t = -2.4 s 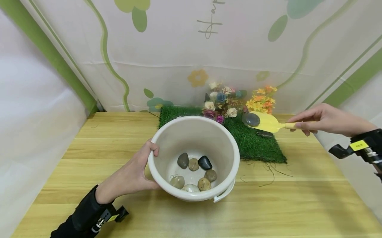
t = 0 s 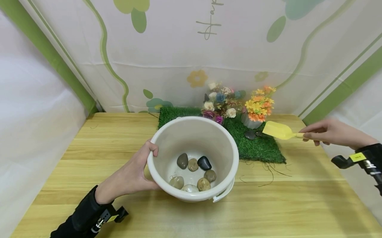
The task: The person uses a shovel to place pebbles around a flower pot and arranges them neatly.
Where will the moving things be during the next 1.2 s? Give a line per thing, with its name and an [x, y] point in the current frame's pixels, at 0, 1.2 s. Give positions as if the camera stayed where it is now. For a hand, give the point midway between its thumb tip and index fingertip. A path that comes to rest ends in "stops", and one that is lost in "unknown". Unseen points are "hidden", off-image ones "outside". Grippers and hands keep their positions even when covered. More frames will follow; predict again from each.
yellow plastic shovel: [286, 133] [252, 114]
right hand: [305, 134] [274, 112]

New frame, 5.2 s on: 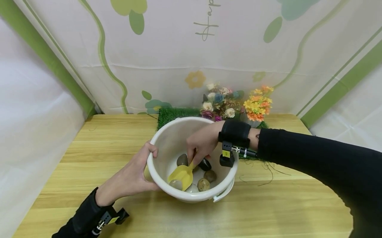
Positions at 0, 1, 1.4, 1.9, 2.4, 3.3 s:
yellow plastic shovel: [186, 172] [189, 171] [190, 168] [191, 166] [192, 164] [198, 157]
pale beige round pebble: [175, 184] [175, 186] [174, 184] [174, 182] [174, 180] [176, 170]
right hand: [195, 166] [196, 163] [199, 160] [202, 155] [205, 152] [213, 145]

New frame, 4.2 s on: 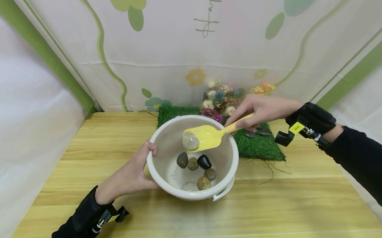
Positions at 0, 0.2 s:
pale beige round pebble: [190, 141] [197, 135]

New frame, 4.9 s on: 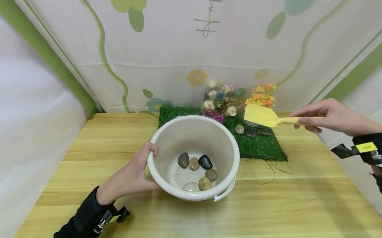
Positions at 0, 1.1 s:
yellow plastic shovel: [272, 118] [230, 121]
right hand: [301, 118] [253, 115]

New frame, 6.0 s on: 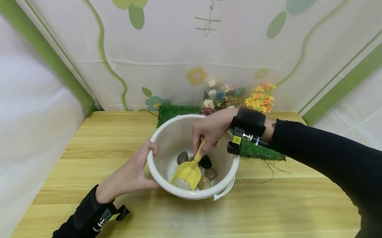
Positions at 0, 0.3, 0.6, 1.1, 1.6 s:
yellow plastic shovel: [192, 168] [192, 166] [192, 165] [194, 162] [196, 161]
right hand: [199, 156] [200, 155] [203, 152] [205, 150] [208, 146]

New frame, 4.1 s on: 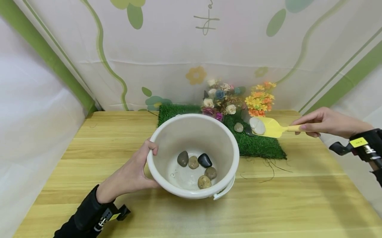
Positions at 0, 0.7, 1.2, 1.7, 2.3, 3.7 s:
yellow plastic shovel: [278, 129] [281, 139] [282, 142] [283, 141] [291, 141] [262, 113]
large white pebble: [257, 126] [264, 135] [264, 138] stops
right hand: [301, 126] [305, 139] [304, 142] [303, 140] [311, 139] [287, 108]

